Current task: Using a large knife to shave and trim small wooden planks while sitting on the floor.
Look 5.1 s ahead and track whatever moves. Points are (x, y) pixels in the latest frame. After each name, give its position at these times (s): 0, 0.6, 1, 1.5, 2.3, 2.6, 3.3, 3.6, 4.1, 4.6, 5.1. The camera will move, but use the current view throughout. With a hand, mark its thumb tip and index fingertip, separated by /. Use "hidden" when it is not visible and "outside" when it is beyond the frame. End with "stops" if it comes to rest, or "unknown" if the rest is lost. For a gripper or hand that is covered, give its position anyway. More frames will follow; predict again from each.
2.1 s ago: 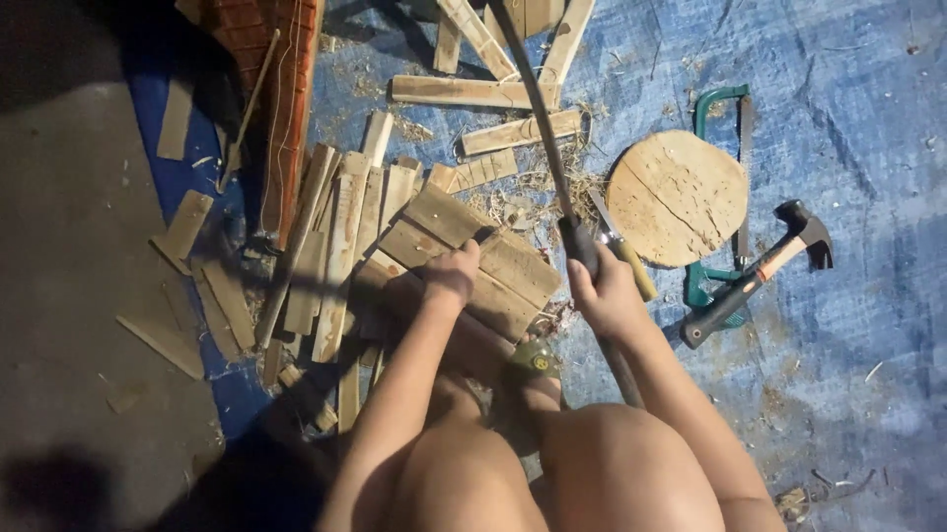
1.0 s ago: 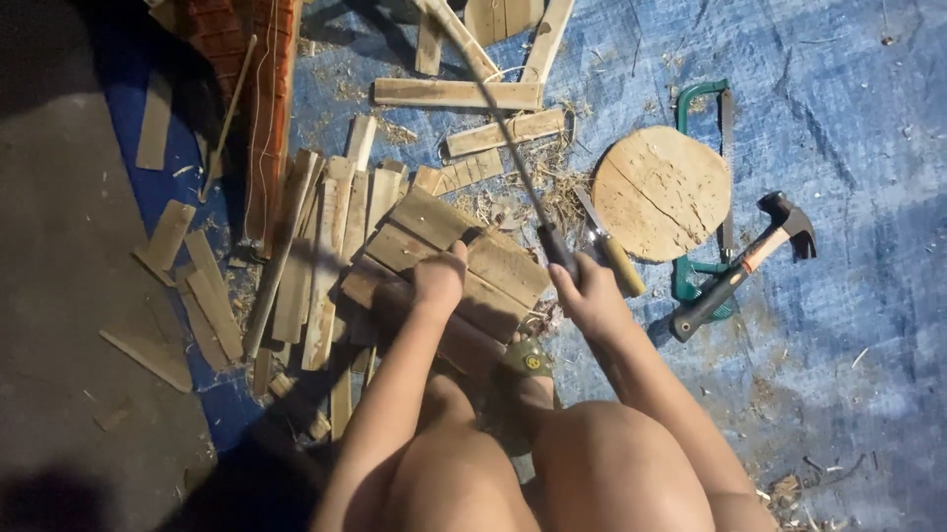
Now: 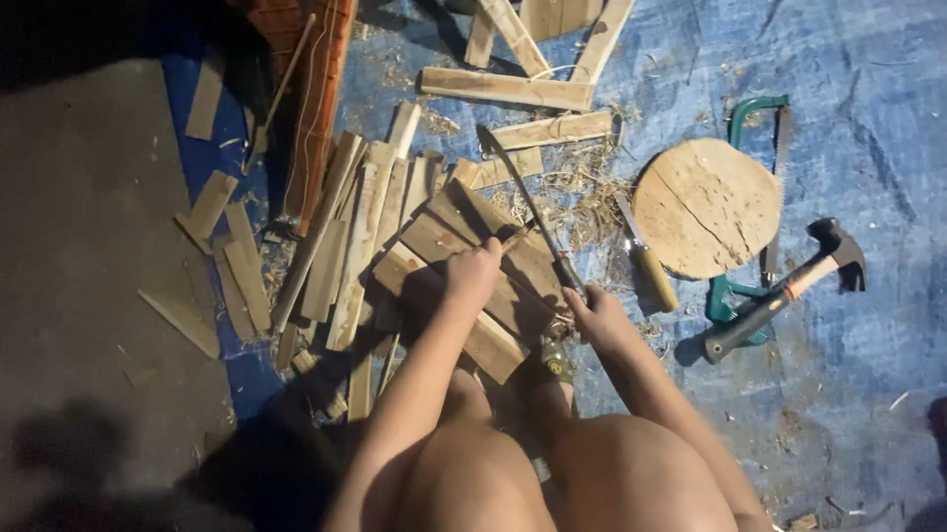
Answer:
large hooked knife: (545, 236) (547, 246) (546, 242) (552, 239) (547, 236) (552, 236) (594, 193) (549, 240) (550, 238) (606, 190) (553, 238)
right hand: (565, 290)/(576, 307) (565, 295)/(579, 313) (562, 293)/(581, 305) (556, 291)/(575, 298) (567, 292)/(583, 308) (571, 297)/(581, 309) (595, 274)/(598, 287) (568, 290)/(580, 317) (572, 283)/(571, 313) (609, 278)/(607, 283) (576, 288)/(582, 316)

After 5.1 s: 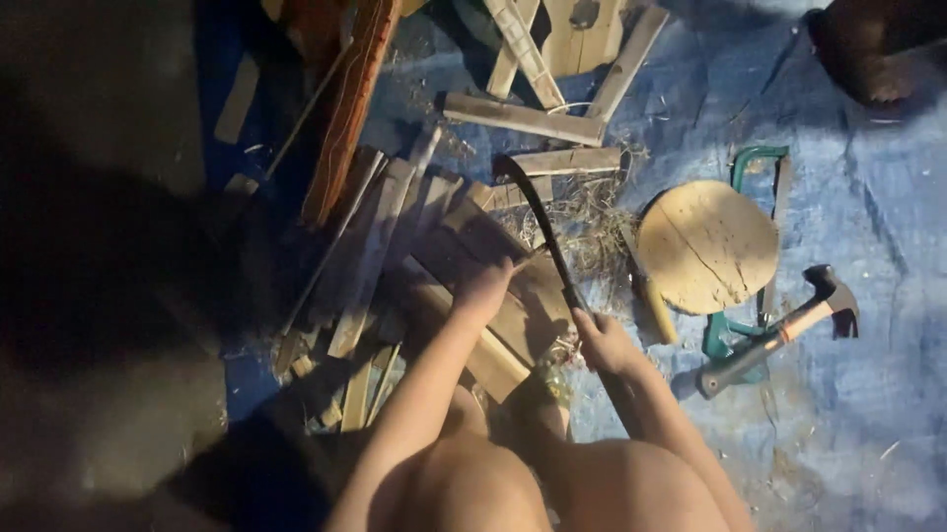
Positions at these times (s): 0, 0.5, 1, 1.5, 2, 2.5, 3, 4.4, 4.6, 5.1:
large hooked knife: (559, 263) (602, 224) (551, 276) (596, 240) (553, 261) (556, 270) (557, 269) stops
right hand: (579, 312)/(582, 341) (611, 296)/(612, 308) (568, 324)/(583, 335) (595, 305)/(597, 323) (571, 313)/(577, 339) (571, 323)/(580, 344) (576, 324)/(575, 346) (578, 315)/(575, 346) (577, 315)/(568, 347) (580, 317)/(585, 339)

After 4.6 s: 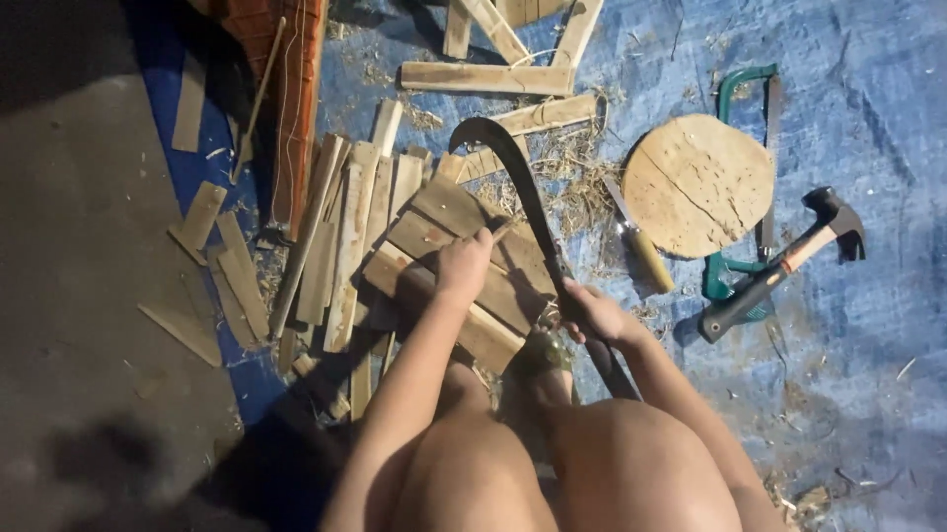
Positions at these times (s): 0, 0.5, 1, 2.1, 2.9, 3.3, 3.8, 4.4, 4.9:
large hooked knife: (542, 233) (545, 229) (541, 232) (535, 228) (548, 233) (569, 234) (588, 217) (585, 219) (578, 230)
short wooden piece: (497, 233) (503, 227) (503, 232) (501, 236) (506, 230) (505, 233) (461, 265) stops
left hand: (478, 237)/(477, 245) (480, 240)/(482, 233) (478, 248)/(479, 235) (481, 243)/(479, 248) (483, 242)/(481, 241) (481, 261)/(475, 246) (388, 280)/(384, 301) (284, 329)/(259, 314) (268, 324)/(264, 320)
right hand: (565, 279)/(560, 312) (568, 281)/(577, 301) (568, 287)/(579, 296) (557, 286)/(568, 300) (568, 281)/(572, 308) (590, 278)/(574, 313) (605, 278)/(589, 313) (595, 288)/(595, 310) (593, 297)/(596, 315)

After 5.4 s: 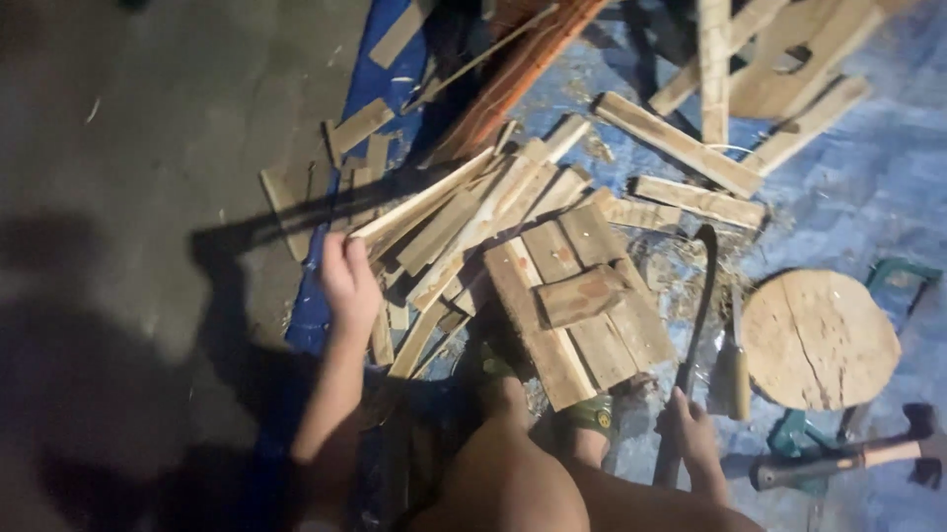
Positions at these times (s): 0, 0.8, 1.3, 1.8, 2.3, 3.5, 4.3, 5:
large hooked knife: (695, 332) (708, 336) (619, 321) (605, 311) (616, 299) (556, 321) (571, 323) (627, 309)
long wooden slats: (422, 204) (510, 272) (525, 271) (522, 275) (520, 283) (523, 280) (527, 286) (519, 290)
left hand: (358, 246)/(361, 242) (447, 267)/(435, 273) (489, 258)/(466, 266) (483, 268)/(458, 282) (465, 286)/(453, 297) (463, 287)/(450, 297) (474, 295)/(457, 303) (465, 300)/(452, 308)
right hand: (679, 393)/(669, 413) (686, 389)/(678, 407) (640, 377)/(632, 387) (626, 367)/(630, 372) (636, 366)/(644, 383) (619, 397)/(637, 393) (625, 396)/(632, 392) (642, 373)/(649, 385)

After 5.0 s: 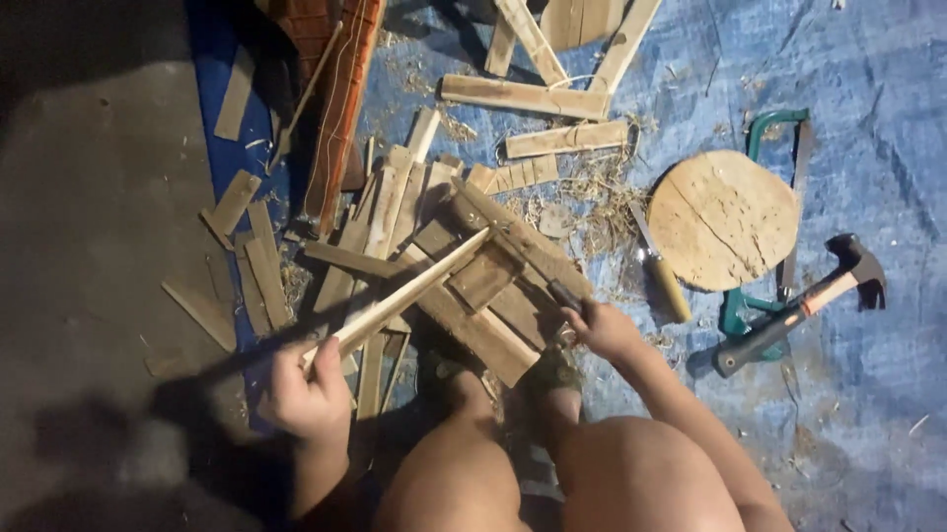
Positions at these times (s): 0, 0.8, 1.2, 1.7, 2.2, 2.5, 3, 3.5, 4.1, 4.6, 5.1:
large hooked knife: (530, 266) (519, 272) (518, 266) (586, 237) (487, 290) (475, 285) (469, 293) (456, 288) (448, 295) (443, 292) (461, 289)
long wooden slats: (397, 299) (399, 297) (394, 294) (361, 286) (362, 283) (372, 294) (381, 285) (386, 278) stops
left hand: (326, 335)/(316, 348) (325, 340)/(312, 349) (301, 345)/(295, 346) (295, 331)/(245, 304) (298, 323)/(250, 289) (360, 352)/(283, 299) (341, 336)/(273, 297) (309, 321)/(303, 350) (333, 316)/(321, 351) (328, 313)/(316, 356) (319, 311)/(319, 352)
right hand: (564, 318)/(578, 325) (560, 319)/(574, 322) (566, 317)/(584, 314) (602, 297)/(611, 311) (543, 338)/(550, 336) (530, 345)/(539, 346) (524, 351)/(533, 348) (529, 344)/(541, 331) (530, 347)/(540, 328) (527, 349)/(533, 325) (534, 341)/(545, 325)

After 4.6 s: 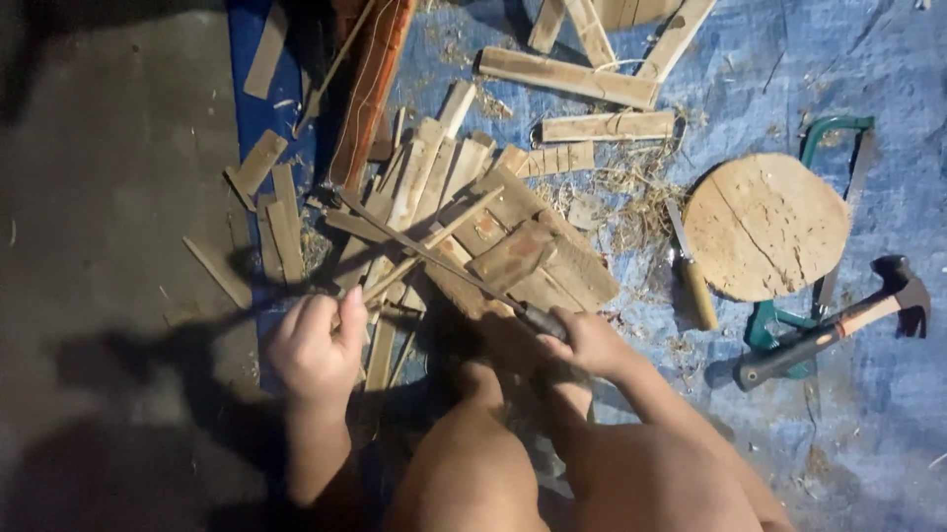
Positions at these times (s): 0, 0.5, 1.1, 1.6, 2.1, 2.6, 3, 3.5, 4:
large hooked knife: (466, 276) (485, 274) (501, 270) (463, 277) (459, 286) (479, 266) (476, 268) (517, 265) (496, 271)
left hand: (357, 288)/(341, 330) (349, 286)/(345, 327) (327, 278)/(329, 321) (316, 284)/(315, 315) (321, 276)/(324, 319) (328, 271)/(328, 316) stops
right hand: (547, 342)/(555, 318) (556, 335)/(568, 320) (555, 329)/(568, 321) (545, 340)/(566, 330) (549, 343)/(566, 326) (554, 325)/(568, 311) (549, 332)/(563, 320) (556, 321)/(570, 317) (555, 336)/(573, 327)

